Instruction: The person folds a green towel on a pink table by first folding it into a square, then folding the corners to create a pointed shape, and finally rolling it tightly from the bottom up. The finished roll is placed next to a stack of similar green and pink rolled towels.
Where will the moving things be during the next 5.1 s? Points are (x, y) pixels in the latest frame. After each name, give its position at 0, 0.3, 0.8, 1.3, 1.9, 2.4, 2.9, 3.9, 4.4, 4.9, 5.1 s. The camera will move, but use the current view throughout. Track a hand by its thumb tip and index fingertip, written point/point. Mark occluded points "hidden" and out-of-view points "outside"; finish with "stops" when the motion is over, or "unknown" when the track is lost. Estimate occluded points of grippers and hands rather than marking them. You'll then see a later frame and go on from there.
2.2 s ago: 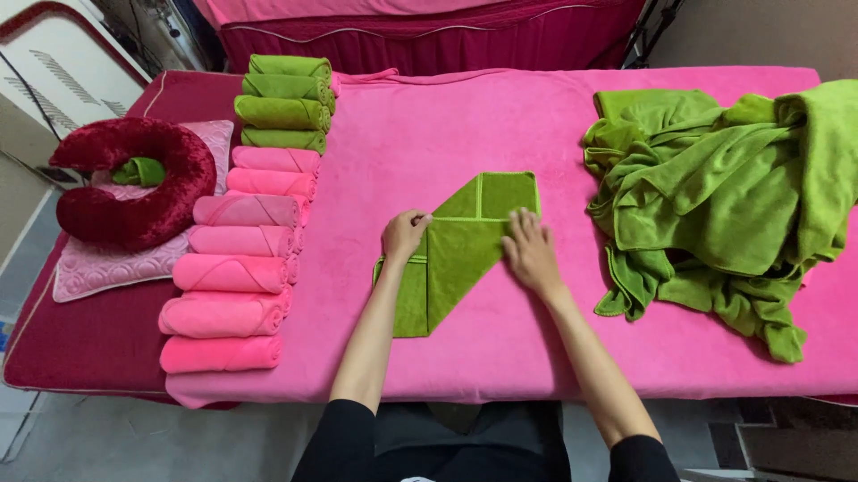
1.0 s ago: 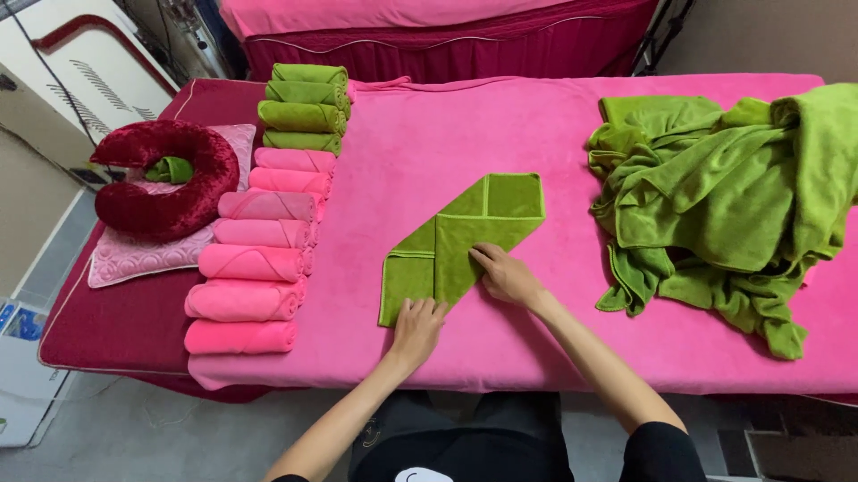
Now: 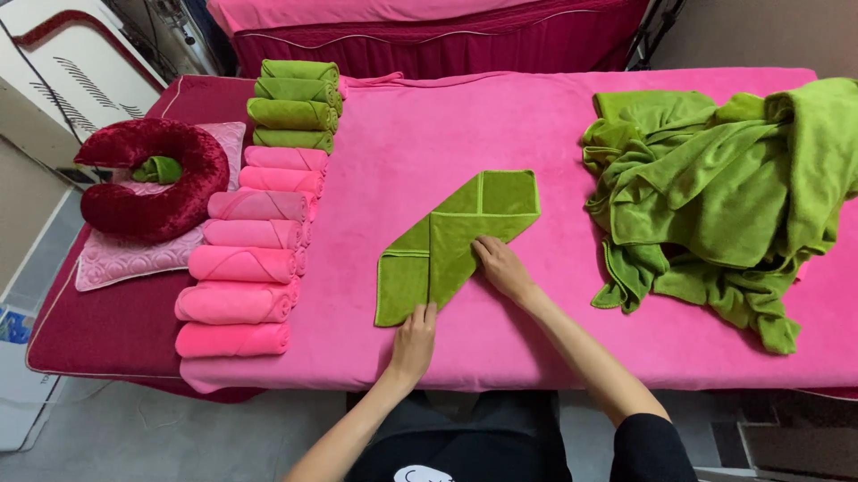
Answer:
green towel: (456, 246) (455, 246) (376, 220) (453, 264) (458, 260) (459, 243) (462, 248) (468, 258) (465, 271) (472, 279) (473, 275)
left hand: (434, 318)/(433, 307) (427, 317)/(431, 306) (367, 169)/(369, 163) (486, 180)/(487, 173) (458, 150)/(450, 146) (423, 295)/(410, 287) (451, 326)/(416, 301) (437, 194)/(420, 188) (435, 178)/(427, 168) (468, 160)/(465, 157) (467, 158)/(465, 159)
right hand: (483, 255)/(471, 243) (476, 249)/(470, 244) (437, 252)/(439, 243) (468, 240)/(467, 245) (492, 271)/(504, 247) (488, 290)/(493, 273) (490, 319)/(491, 305) (494, 195)/(498, 201) (494, 177)/(498, 178) stops

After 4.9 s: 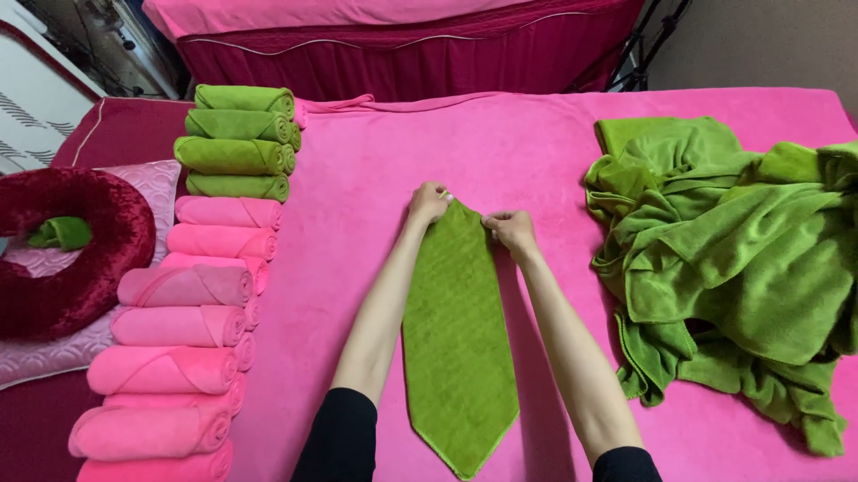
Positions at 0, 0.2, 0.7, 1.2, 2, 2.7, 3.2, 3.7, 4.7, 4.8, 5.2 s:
left hand: (451, 196)/(448, 191) (450, 194)/(447, 194) (444, 196)/(432, 187) (455, 238)/(453, 214) (435, 213)/(423, 196) (451, 223)/(450, 199) (454, 220)/(440, 191) (453, 217)/(437, 187) (437, 255)/(430, 235) (436, 264)/(421, 241) (438, 260)/(422, 238)
right hand: (483, 220)/(485, 219) (481, 220)/(485, 217) (478, 221)/(481, 213) (457, 238)/(458, 216) (455, 238)/(455, 213) (454, 237)/(456, 212) (487, 235)/(481, 218) (463, 236)/(461, 221) (453, 266)/(453, 238) (448, 274)/(451, 247) (457, 257)/(463, 232)

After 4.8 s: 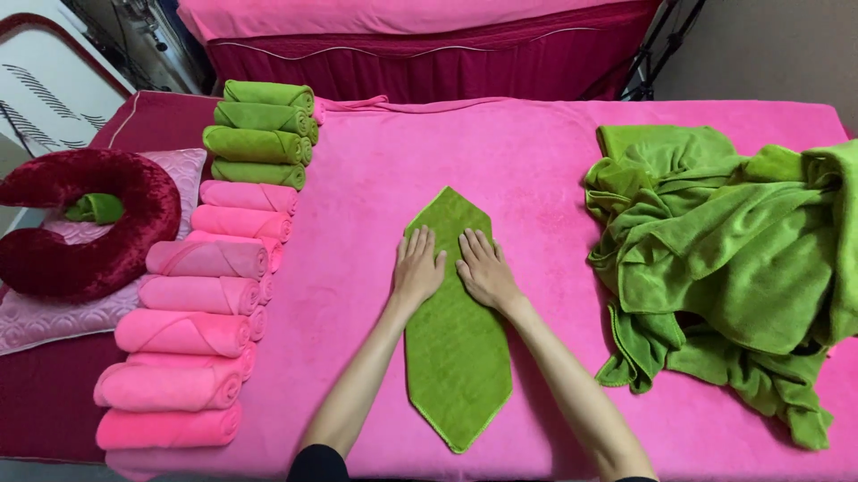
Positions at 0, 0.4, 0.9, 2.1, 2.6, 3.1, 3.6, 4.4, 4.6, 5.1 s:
green towel: (456, 319) (459, 313) (461, 313) (461, 311) (462, 306) (462, 304) (461, 305) (465, 308) (465, 306) (466, 299)
left hand: (446, 254)/(432, 233) (447, 250)/(434, 229) (446, 250)/(434, 231) (414, 242)/(408, 229) (431, 319)/(415, 293) (433, 363)/(421, 337) (429, 396)/(427, 371) (454, 421)/(459, 411) (460, 425)/(459, 417) (432, 394)/(451, 388)
right hand: (456, 262)/(460, 238) (465, 247)/(472, 225) (480, 236)/(493, 230) (485, 227)/(495, 210) (488, 284)/(485, 264) (495, 328)/(491, 306) (499, 365)/(491, 349) (487, 417)/(479, 412) (484, 418)/(482, 414) (489, 393)/(490, 400)

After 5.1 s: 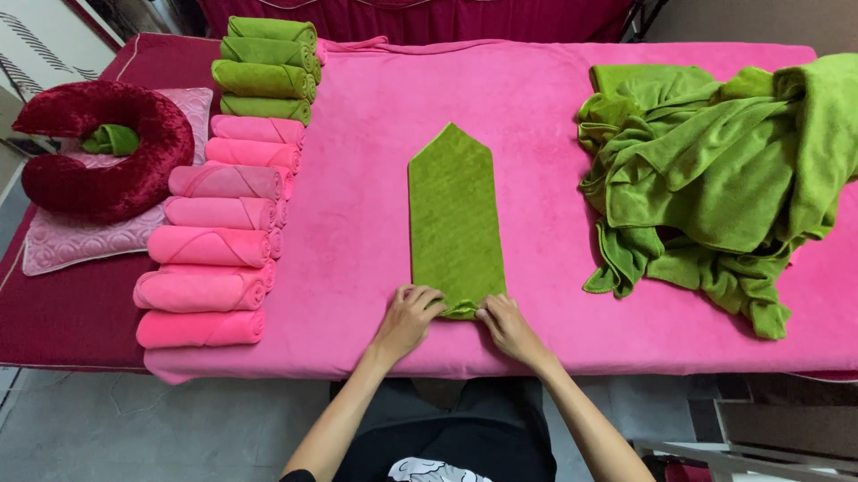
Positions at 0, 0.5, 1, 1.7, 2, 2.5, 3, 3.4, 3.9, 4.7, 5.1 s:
left hand: (425, 315)/(443, 309) (412, 305)/(425, 301) (419, 312)/(425, 299) (457, 318)/(453, 316) (455, 329)/(452, 318) (453, 316)/(451, 316) (448, 309)/(448, 307) (451, 318)/(449, 306) (449, 298)/(448, 295) (448, 289)/(447, 290) (445, 303)/(446, 289)
right hand: (478, 310)/(479, 318) (474, 316)/(478, 321) (472, 316)/(475, 320) (475, 323)/(467, 317) (467, 326)/(466, 316) (471, 317)/(464, 311) (468, 311)/(465, 306) (465, 312)/(465, 308) (470, 298)/(466, 298) (464, 294)/(466, 291) (475, 300)/(472, 289)

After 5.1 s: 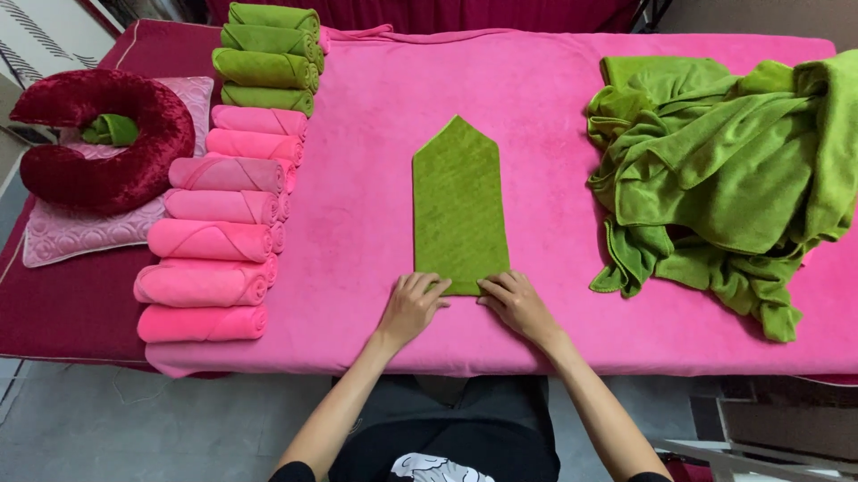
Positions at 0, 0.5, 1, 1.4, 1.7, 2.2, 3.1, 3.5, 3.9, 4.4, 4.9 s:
green towel: (460, 210) (459, 206) (459, 206) (458, 204) (459, 204) (459, 204) (459, 199) (456, 198) (457, 196) stops
left hand: (448, 299)/(449, 285) (446, 274)/(448, 273) (450, 286)/(450, 273) (453, 275)/(447, 271) (449, 268)/(444, 274) (450, 274)/(444, 265) (447, 247)/(437, 254) (453, 257)/(445, 248) (451, 247)/(443, 249) (455, 240)/(446, 234) (454, 252)/(451, 237)
right hand: (479, 296)/(477, 285) (482, 275)/(475, 274) (472, 286)/(472, 272) (472, 274)/(474, 272) (473, 269)/(478, 274) (478, 282)/(481, 263) (480, 254)/(486, 258) (472, 264)/(473, 252) (469, 254)/(476, 252) (469, 245)/(477, 250) (469, 247)/(476, 238)

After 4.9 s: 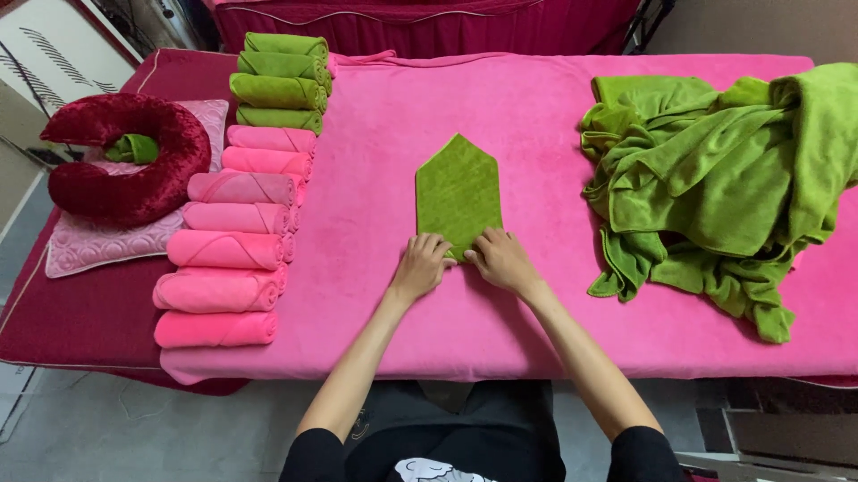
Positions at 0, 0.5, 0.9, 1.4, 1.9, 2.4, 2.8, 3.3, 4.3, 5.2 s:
green towel: (459, 202) (461, 198) (456, 191) (457, 188) (455, 186) (456, 187) (456, 184) (455, 181) (449, 176) (448, 172)
left hand: (453, 261)/(450, 246) (457, 246)/(452, 241) (452, 224)/(450, 229) (451, 218)/(448, 227) (427, 218)/(430, 213) (449, 226)/(447, 213) (447, 215)/(446, 213) (457, 228)/(446, 207) (442, 198)/(439, 200) (424, 178)/(426, 181)
right hand: (467, 255)/(474, 247) (467, 243)/(473, 241) (463, 229)/(469, 235) (463, 230)/(469, 221) (463, 223)/(470, 218) (457, 217)/(471, 222) (460, 219)/(468, 213) (459, 201)/(468, 208) (449, 191)/(458, 202) (442, 189)/(450, 197)

